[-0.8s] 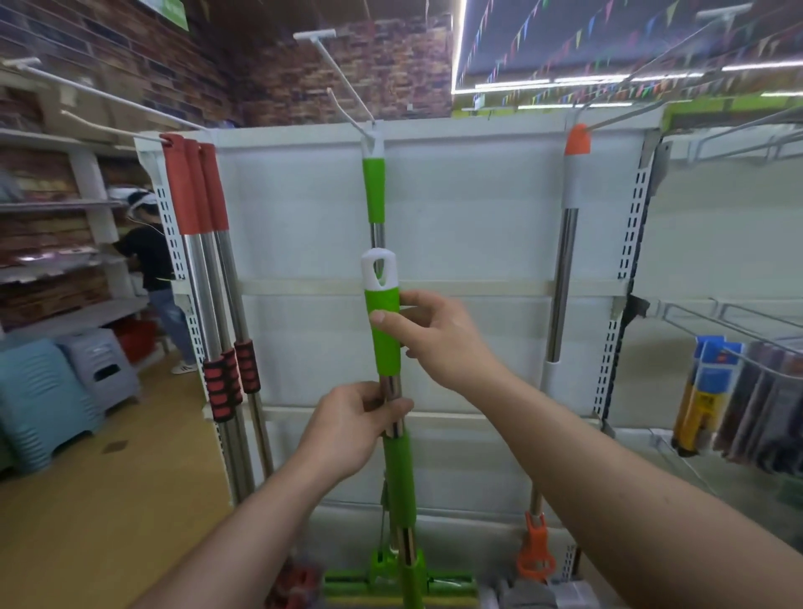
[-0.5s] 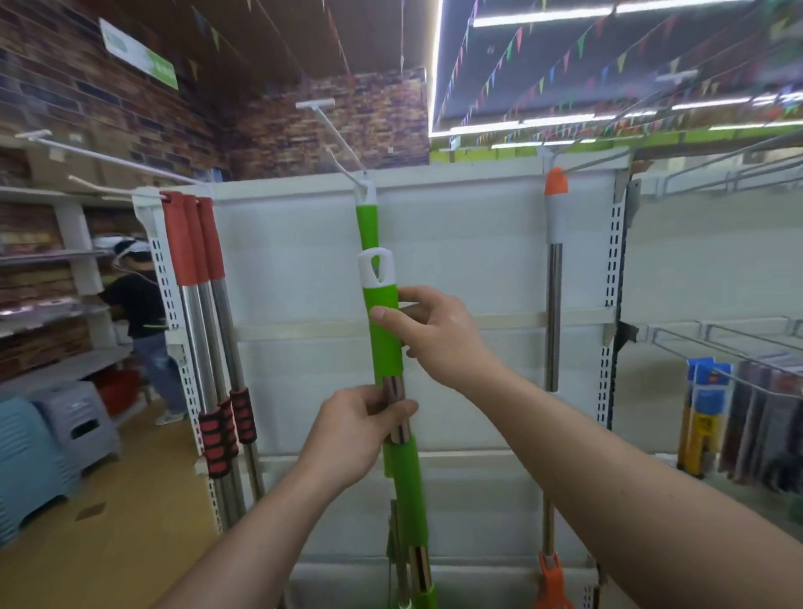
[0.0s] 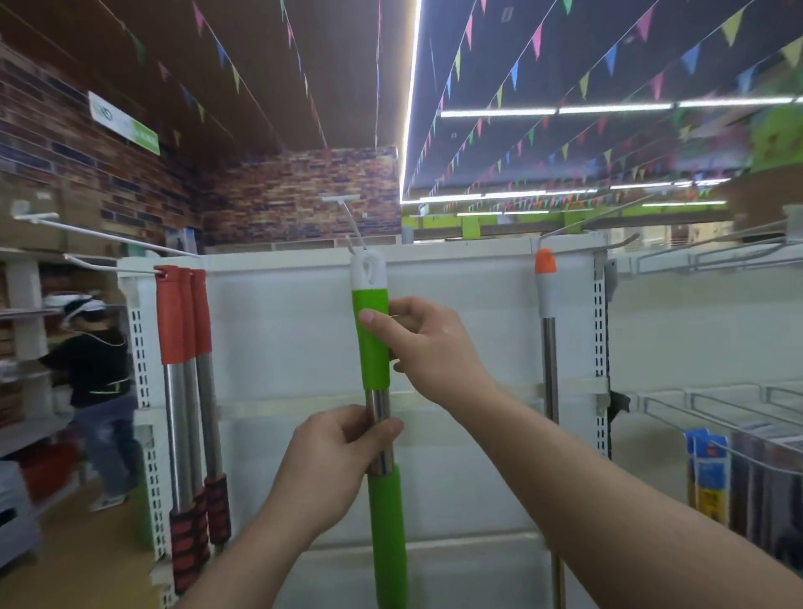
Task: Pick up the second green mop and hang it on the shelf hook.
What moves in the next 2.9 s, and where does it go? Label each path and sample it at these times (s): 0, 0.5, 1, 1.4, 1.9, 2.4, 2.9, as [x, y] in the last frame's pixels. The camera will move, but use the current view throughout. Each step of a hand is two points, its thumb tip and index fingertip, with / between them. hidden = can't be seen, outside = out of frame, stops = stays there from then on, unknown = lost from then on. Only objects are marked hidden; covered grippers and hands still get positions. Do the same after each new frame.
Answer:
green mop with steel pole: [389, 534] [354, 497] [367, 469] [372, 442] [367, 432] [370, 437] [371, 439]
left hand: [394, 417]/[381, 453] [365, 377]/[352, 408] [371, 373]/[357, 402] [373, 361]/[365, 389] [373, 360]/[367, 384] [377, 423]/[373, 402] [368, 461]/[369, 452]
right hand: [361, 311]/[375, 313] [336, 281]/[351, 291] [348, 292]/[365, 297] [357, 292]/[370, 296] [355, 294]/[369, 301] [361, 333]/[373, 333] [372, 403]/[384, 393]

